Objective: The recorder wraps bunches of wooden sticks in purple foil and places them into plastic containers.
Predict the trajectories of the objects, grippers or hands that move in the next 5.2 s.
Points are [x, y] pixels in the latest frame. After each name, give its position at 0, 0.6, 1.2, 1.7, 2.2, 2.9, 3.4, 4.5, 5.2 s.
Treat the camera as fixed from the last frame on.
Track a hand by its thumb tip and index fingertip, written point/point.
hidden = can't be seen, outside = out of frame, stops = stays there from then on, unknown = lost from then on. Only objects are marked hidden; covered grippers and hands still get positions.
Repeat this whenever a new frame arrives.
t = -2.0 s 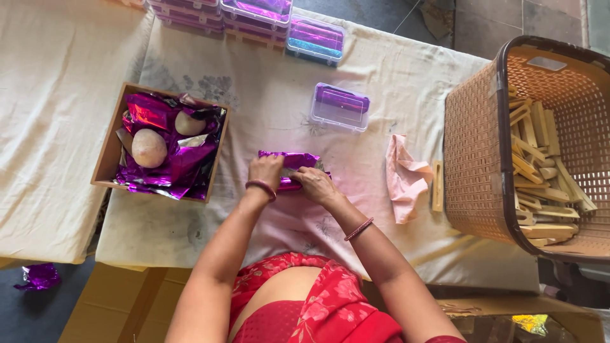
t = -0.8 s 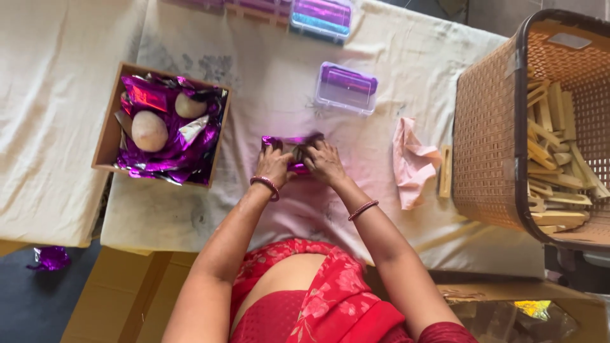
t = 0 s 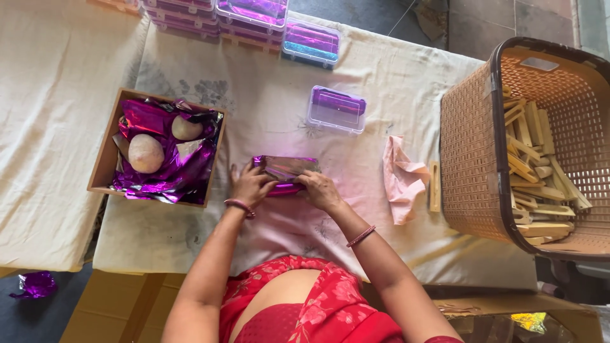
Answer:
purple foil sheet: [286, 169] [289, 171] [288, 171] [287, 170] [286, 171] [287, 168] [290, 162] [290, 162] [290, 154]
purple foil-wrapped stick bundle: [287, 189] [299, 188] [305, 186] [305, 187] [305, 186] [294, 187] [302, 190] [301, 188] [292, 186]
left hand: [275, 187]/[270, 181] [285, 195]/[285, 182] [287, 195]/[287, 183] [288, 196]/[289, 184] [288, 196]/[288, 183] [288, 199]/[287, 183] [288, 201]/[286, 185] [290, 195]/[288, 182] [283, 194]/[280, 178]
right hand: [300, 193]/[296, 182] [311, 185]/[312, 176] [326, 181]/[325, 179] [325, 181]/[325, 180] [326, 178]/[325, 177] [300, 189]/[298, 181] [302, 171]/[301, 153] [308, 171]/[307, 151] [274, 159]/[267, 149]

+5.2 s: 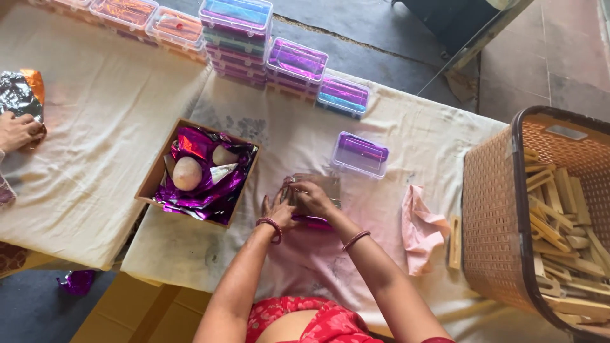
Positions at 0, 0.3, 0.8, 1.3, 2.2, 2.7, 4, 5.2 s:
purple foil sheet: [315, 191] [303, 192] [312, 195] [311, 203] [311, 194] [311, 194] [311, 208] [317, 216]
left hand: [303, 228]/[303, 213] [307, 227]/[305, 215] [303, 225]/[305, 212] [304, 226]/[297, 209] [302, 219]/[302, 205] [303, 227]/[304, 209] [305, 216]/[301, 208] [304, 211]/[308, 210]
right hand: [299, 194]/[293, 184] [308, 194]/[309, 174] [313, 225]/[305, 216] [307, 226]/[307, 211] [318, 218]/[314, 207] [313, 224]/[312, 209] [321, 212]/[322, 209] [331, 218]/[326, 211]

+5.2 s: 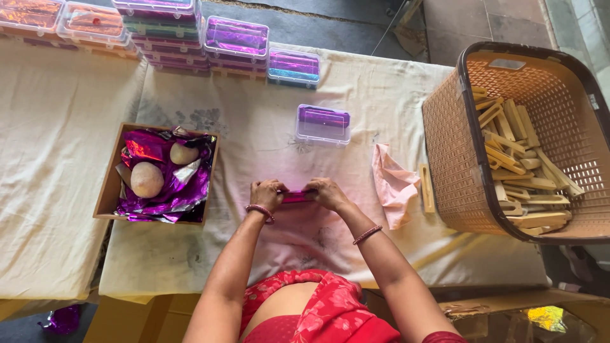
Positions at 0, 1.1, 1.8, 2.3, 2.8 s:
left hand: [283, 194]/[287, 192] [279, 197]/[284, 190] [283, 189]/[284, 187] [290, 195]/[283, 177] [289, 192]/[288, 186]
right hand: [311, 195]/[304, 189] [306, 192]/[301, 191] [307, 192]/[301, 189] [307, 191]/[299, 189] [319, 187]/[330, 187]

